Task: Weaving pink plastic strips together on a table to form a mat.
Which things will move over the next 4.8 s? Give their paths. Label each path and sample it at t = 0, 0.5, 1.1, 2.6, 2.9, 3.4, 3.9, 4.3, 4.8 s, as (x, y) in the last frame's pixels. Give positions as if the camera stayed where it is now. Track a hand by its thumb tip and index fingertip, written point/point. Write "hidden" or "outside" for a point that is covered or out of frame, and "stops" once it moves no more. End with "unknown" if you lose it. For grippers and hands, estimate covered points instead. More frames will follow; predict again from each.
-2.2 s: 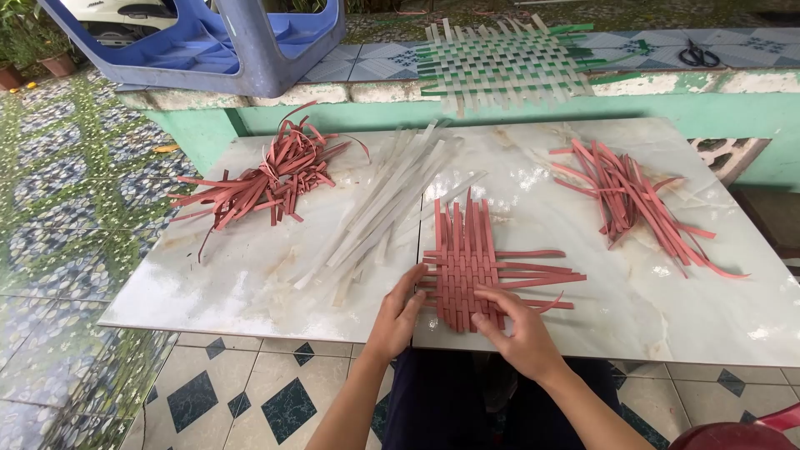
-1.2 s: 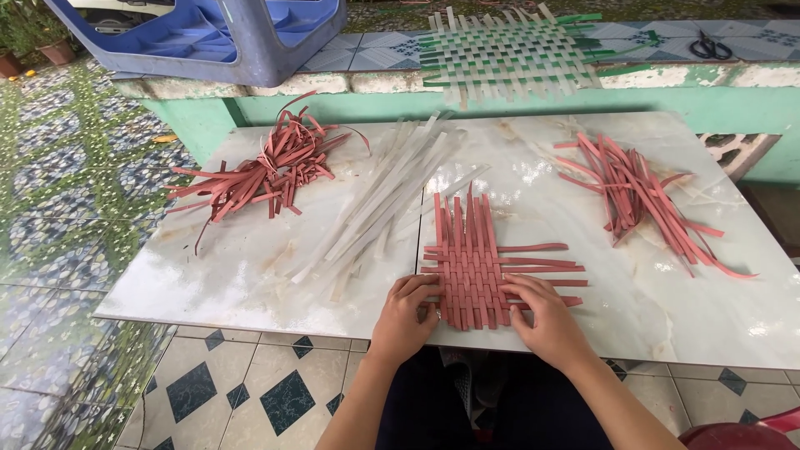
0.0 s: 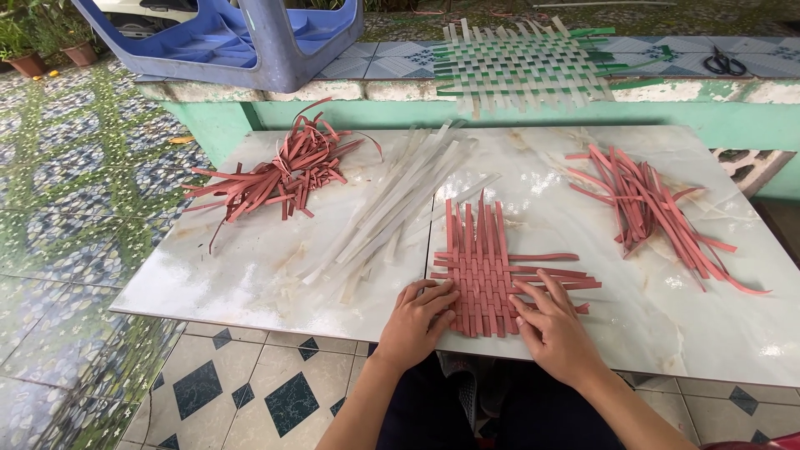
left hand: (452, 313)/(458, 293) (446, 299)/(459, 294) (473, 291)/(466, 270) (473, 294)/(463, 265) (472, 294)/(463, 266) (472, 293)/(464, 267) (459, 285)/(463, 272) (450, 281)/(453, 261) (450, 276)/(454, 260)
right hand: (522, 321)/(510, 298) (518, 315)/(511, 283) (499, 297)/(514, 261) (499, 298)/(507, 256) (506, 294)/(512, 256) (517, 295)/(521, 260) (518, 298)/(522, 264) (504, 308)/(503, 292) (494, 321)/(497, 296)

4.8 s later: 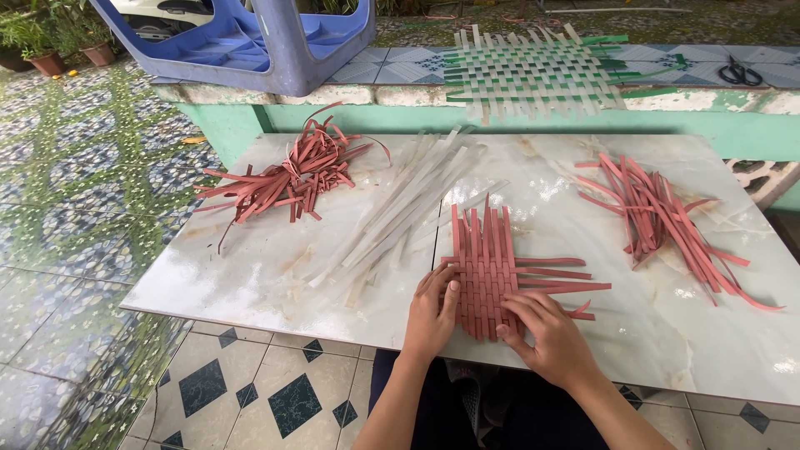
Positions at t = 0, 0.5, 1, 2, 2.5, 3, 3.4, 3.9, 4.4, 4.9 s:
single pink plastic strip: hidden hidden hidden hidden (690, 243) (684, 233) (639, 248) (487, 346) (467, 339) (445, 330)
left hand: (456, 283)/(460, 267) (457, 287)/(459, 268) (444, 253)/(442, 235) (502, 361)/(492, 323) (511, 432)/(512, 437) (515, 430)/(518, 435) (510, 425)/(514, 432) (489, 385)/(499, 385) (477, 372)/(478, 377) (456, 363)/(460, 366)
right hand: (499, 330)/(503, 305) (493, 334)/(500, 303) (501, 324)/(507, 303) (635, 302)/(646, 293) (701, 296)/(716, 298) (705, 318)/(708, 315) (609, 343)/(619, 331) (482, 411)/(483, 419) (477, 414)/(473, 420) (552, 386)/(530, 390)

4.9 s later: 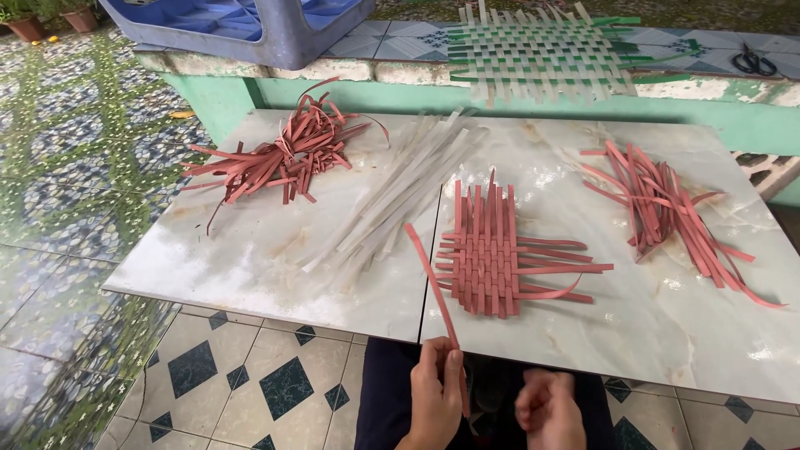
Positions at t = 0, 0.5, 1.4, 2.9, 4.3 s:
pink woven mat: (485, 262) (485, 262) (477, 278) (480, 294) (481, 294)
single pink plastic strip: (446, 318) (526, 356) (673, 246) (543, 221) (512, 259)
left hand: (457, 351)/(460, 355) (501, 380)/(500, 376) (530, 307)/(511, 270) (536, 324)/(524, 284) (535, 323)/(525, 285)
right hand: (551, 375)/(528, 378) (484, 396)/(474, 395) (570, 279)/(568, 286) (567, 241)/(563, 252) (532, 275)/(521, 272)

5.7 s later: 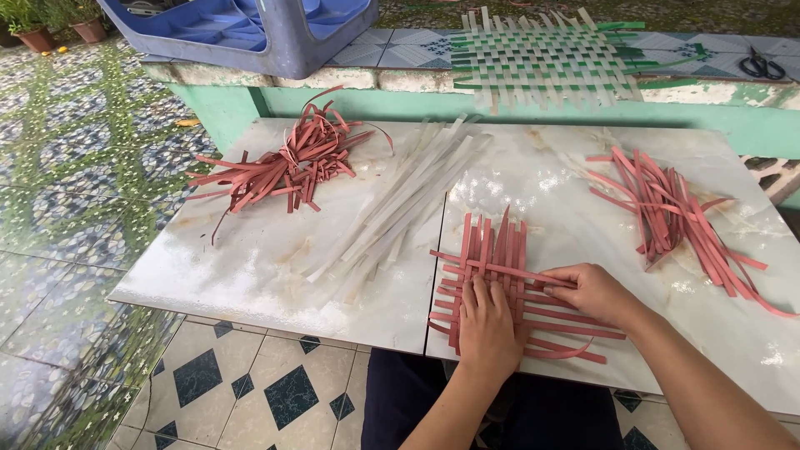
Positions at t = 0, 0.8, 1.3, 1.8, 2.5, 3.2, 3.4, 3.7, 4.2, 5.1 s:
single pink plastic strip: (519, 274) (590, 199) (534, 240) (532, 246) (519, 250) (512, 253) stops
left hand: (528, 326)/(493, 286) (508, 308)/(481, 283) (503, 313)/(480, 285) (503, 316)/(478, 288) (484, 305)/(479, 282) (494, 318)/(478, 295) (494, 316)/(479, 295) (493, 314)/(479, 291) (494, 315)/(479, 296) (494, 316)/(481, 285)
right hand: (551, 290)/(533, 278) (599, 239)/(585, 262) (534, 263)/(523, 286) (531, 274)/(530, 297) (526, 288)/(524, 294) (520, 296)/(524, 297) stops

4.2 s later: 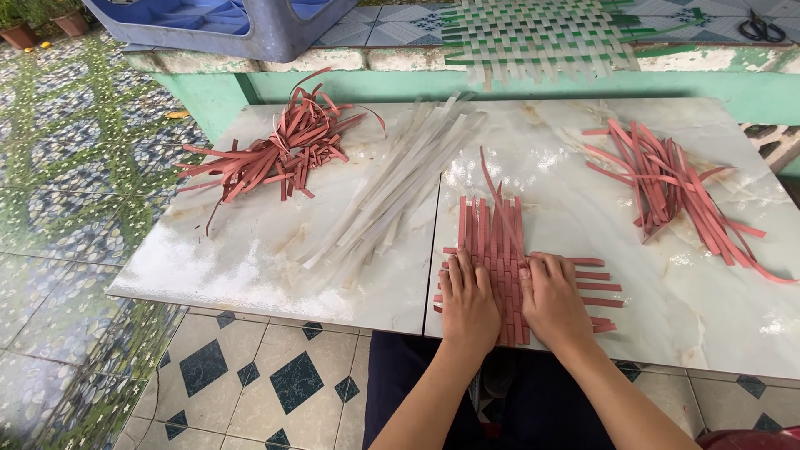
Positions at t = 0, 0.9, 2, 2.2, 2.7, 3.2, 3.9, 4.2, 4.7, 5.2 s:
single pink plastic strip: (510, 231) (510, 229) (648, 240) (655, 244) (593, 182) (603, 173) (591, 195) (597, 201) (612, 191) (613, 198)
left hand: (494, 292)/(479, 274) (494, 293)/(480, 263) (526, 288)/(520, 259) (525, 287)/(517, 261) (524, 286)/(518, 261) (529, 284)/(517, 258) (530, 286)/(518, 260) (534, 287)/(518, 257) stops
right hand: (522, 273)/(524, 272) (522, 271)/(525, 273) (595, 263)/(567, 272) (591, 259)/(569, 265) (564, 217)/(562, 214) (594, 217)/(592, 224) (583, 236)/(583, 240) (579, 240)/(578, 243) (594, 240)/(596, 246) (586, 242)/(588, 246)

